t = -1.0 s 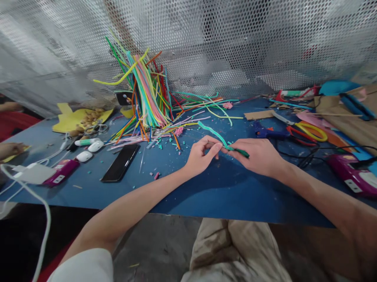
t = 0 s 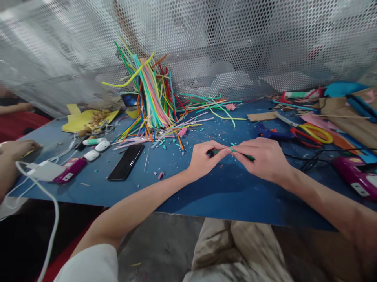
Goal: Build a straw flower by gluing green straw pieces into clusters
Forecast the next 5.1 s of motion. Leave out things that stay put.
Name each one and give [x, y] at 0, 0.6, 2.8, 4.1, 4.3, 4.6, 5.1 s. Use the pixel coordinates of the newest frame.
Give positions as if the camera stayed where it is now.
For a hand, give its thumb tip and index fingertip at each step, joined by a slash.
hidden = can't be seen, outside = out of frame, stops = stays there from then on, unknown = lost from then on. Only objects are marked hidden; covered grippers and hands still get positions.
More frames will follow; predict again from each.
green and pink pipe cleaner flower on a thin stem: [237, 151] [237, 159] [234, 150] [239, 151] [238, 151] [240, 146] [235, 151]
left hand: [230, 152]/[229, 152] [230, 157]/[230, 156] [229, 149]/[226, 152] [231, 151]/[231, 150] [230, 150]/[229, 150] [230, 150]/[226, 140] [238, 166]/[235, 144]
right hand: [235, 155]/[230, 152] [237, 159]/[231, 160] unknown

